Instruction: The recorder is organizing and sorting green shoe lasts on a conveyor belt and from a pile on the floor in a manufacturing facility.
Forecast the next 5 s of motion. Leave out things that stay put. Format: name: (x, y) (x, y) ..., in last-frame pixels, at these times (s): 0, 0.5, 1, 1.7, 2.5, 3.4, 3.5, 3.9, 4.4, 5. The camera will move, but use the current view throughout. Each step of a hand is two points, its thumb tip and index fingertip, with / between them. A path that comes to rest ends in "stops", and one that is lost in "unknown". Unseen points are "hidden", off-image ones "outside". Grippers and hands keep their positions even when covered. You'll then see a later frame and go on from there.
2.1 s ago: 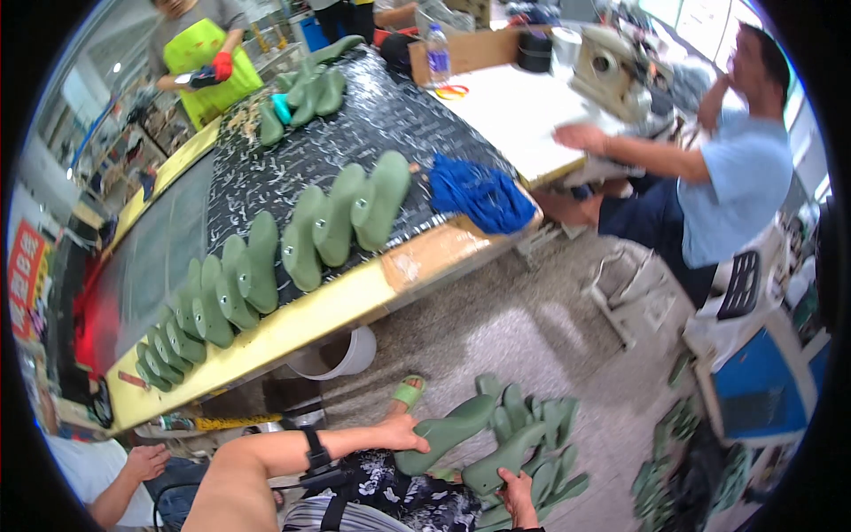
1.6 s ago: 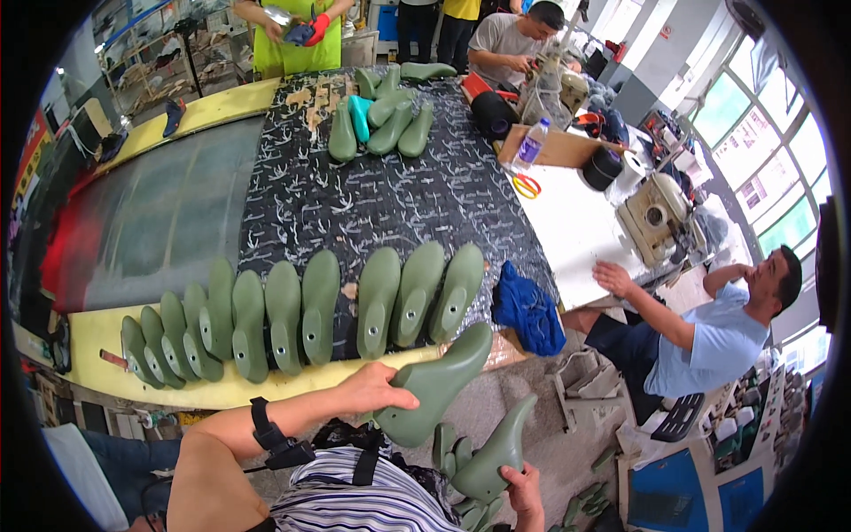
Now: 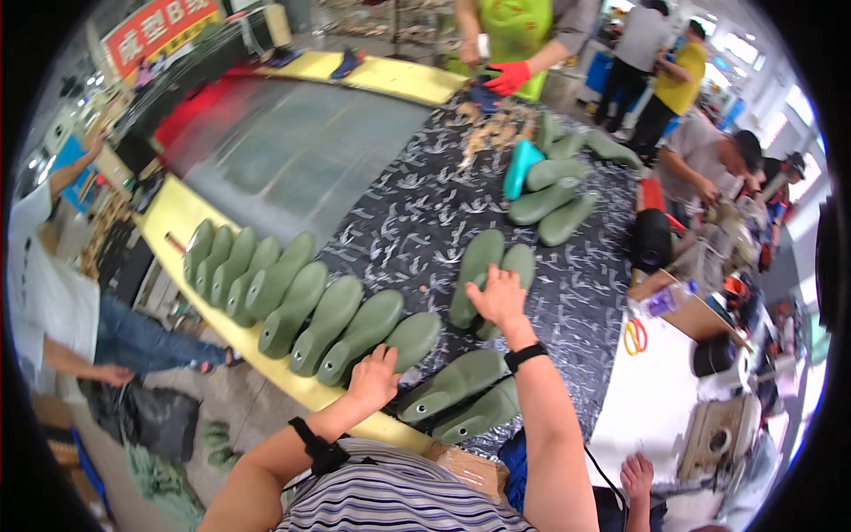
green shoe last: hidden hidden hidden hidden hidden (407, 507) (407, 507) (407, 507) (409, 502) (387, 507)
green shoe last: hidden hidden hidden hidden hidden (389, 516) (389, 516) (387, 504) (380, 497) (335, 515)
left hand: (398, 378)/(393, 351) (399, 377)/(397, 351) (395, 371)/(396, 344) (399, 366)/(410, 345) (407, 342)/(421, 331) (392, 478)/(401, 486) (394, 478)/(401, 488) (385, 484)/(396, 489) (397, 512)/(404, 497) (375, 504)/(382, 498)
right hand: (470, 287)/(495, 270) (467, 282)/(497, 275) (469, 381)/(484, 361) (407, 456)/(413, 449) (351, 521)/(356, 519) (341, 520)/(351, 524) (351, 518)/(362, 522) (358, 497)/(362, 504) (350, 488)/(351, 494) (313, 509)/(310, 510)

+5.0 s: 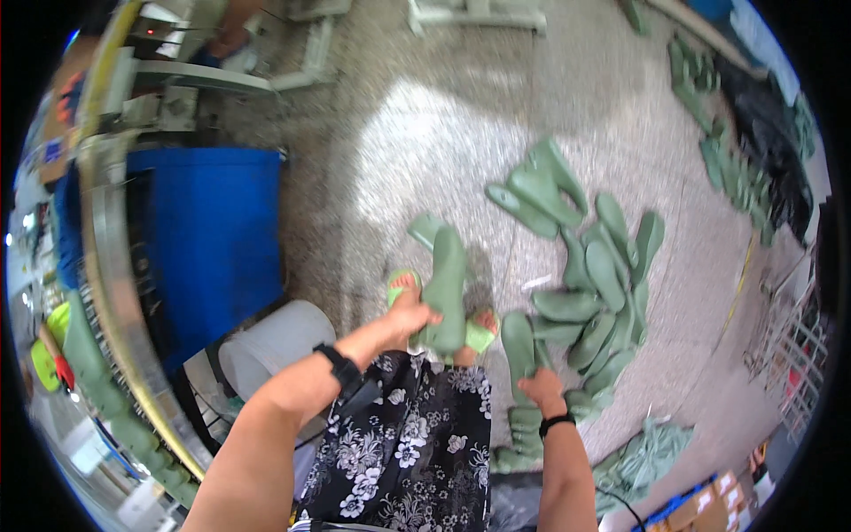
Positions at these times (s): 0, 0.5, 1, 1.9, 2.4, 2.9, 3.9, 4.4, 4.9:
green shoe last: (445, 290) (308, 448) (163, 477) (119, 390) stops
green shoe last: (520, 354) (453, 392) (226, 468) (103, 368) stops
left hand: (439, 317)/(437, 299) (325, 476)/(326, 448) (176, 494)/(179, 471) (114, 399)/(124, 402) (122, 403)/(125, 402) (156, 428)/(146, 429) (152, 411)/(156, 412) (150, 416)/(156, 418) (151, 406)/(158, 411)
right hand: (522, 384)/(536, 379) (559, 375)/(575, 360) (299, 507)/(343, 481) (95, 374)/(101, 362) (98, 374)/(99, 365) (104, 318)/(99, 300) (112, 317)/(114, 312) stops

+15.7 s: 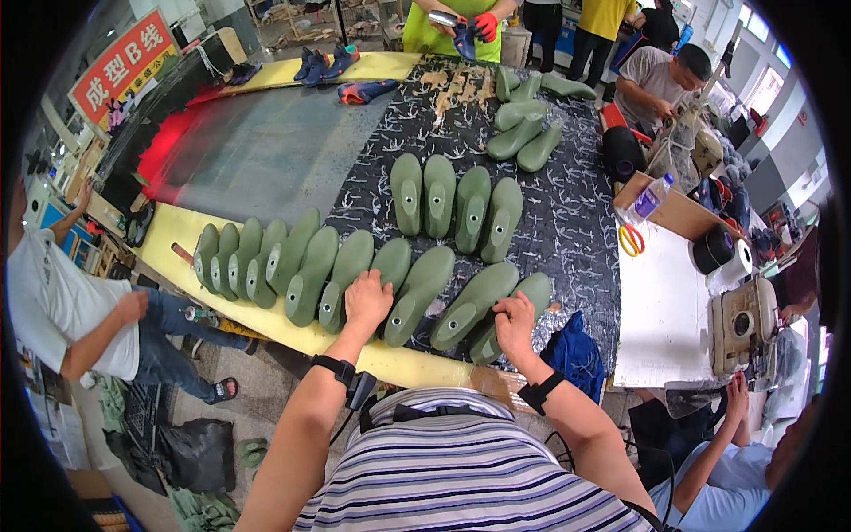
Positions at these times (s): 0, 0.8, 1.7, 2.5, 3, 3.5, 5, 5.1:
green shoe last: (501, 219) (501, 219) (501, 219) (501, 219) (510, 228) (520, 168) (443, 88) (443, 88)
green shoe last: (512, 317) (495, 323) (550, 297) (484, 87) stops
green shoe last: (475, 305) (461, 308) (466, 294) stops
left hand: (387, 286)/(376, 277) (444, 323)/(440, 299) (465, 324)/(457, 304) (463, 324)/(457, 297) (464, 323)/(458, 298) (461, 326)/(454, 301) (464, 333)/(459, 306) (464, 333)/(459, 307)
right hand: (502, 314)/(497, 311) (509, 292)/(524, 276) (601, 298)/(596, 295) (475, 150)/(483, 143) (533, 197)/(535, 203) (565, 193)/(561, 192) (457, 140)/(454, 138) (439, 171)/(438, 167)

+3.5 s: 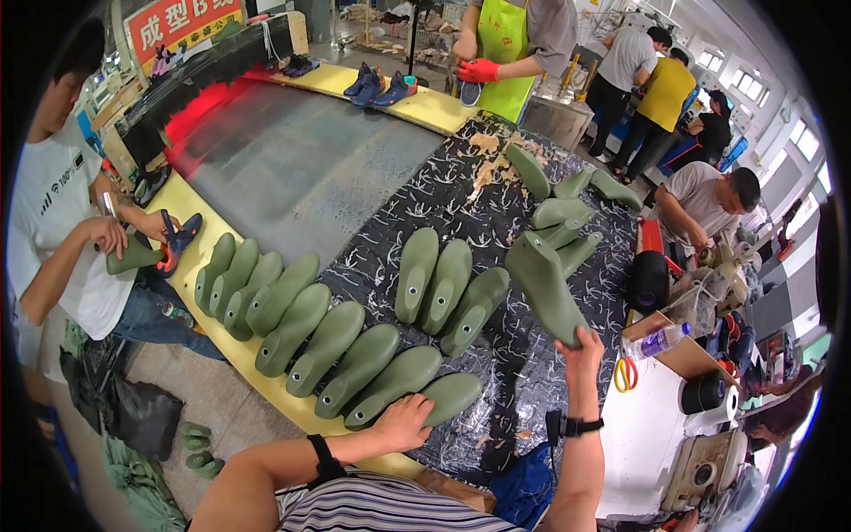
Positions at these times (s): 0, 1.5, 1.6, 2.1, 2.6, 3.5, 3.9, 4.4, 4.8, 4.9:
green shoe last: (545, 286) (496, 159) stops
green shoe last: (440, 402) (440, 402) (440, 402) (432, 410) (429, 413) (431, 408) (421, 401) stops
left hand: (428, 429)/(430, 404) (429, 437)/(433, 411) (429, 436)/(433, 410) (356, 391)/(342, 369) (327, 344)/(310, 329) (279, 341)/(264, 334) (279, 335)/(260, 324) (374, 388)/(373, 367) (381, 371)/(382, 349) (378, 363)/(379, 343)
right hand: (582, 327)/(578, 322) (491, 230)/(489, 225) (461, 264)/(461, 256) (435, 417)/(449, 396) (424, 420)/(437, 404) (413, 416)/(425, 404) (397, 404)/(406, 396) (417, 446)/(431, 433) (326, 521)/(335, 519) (312, 523)/(321, 520)

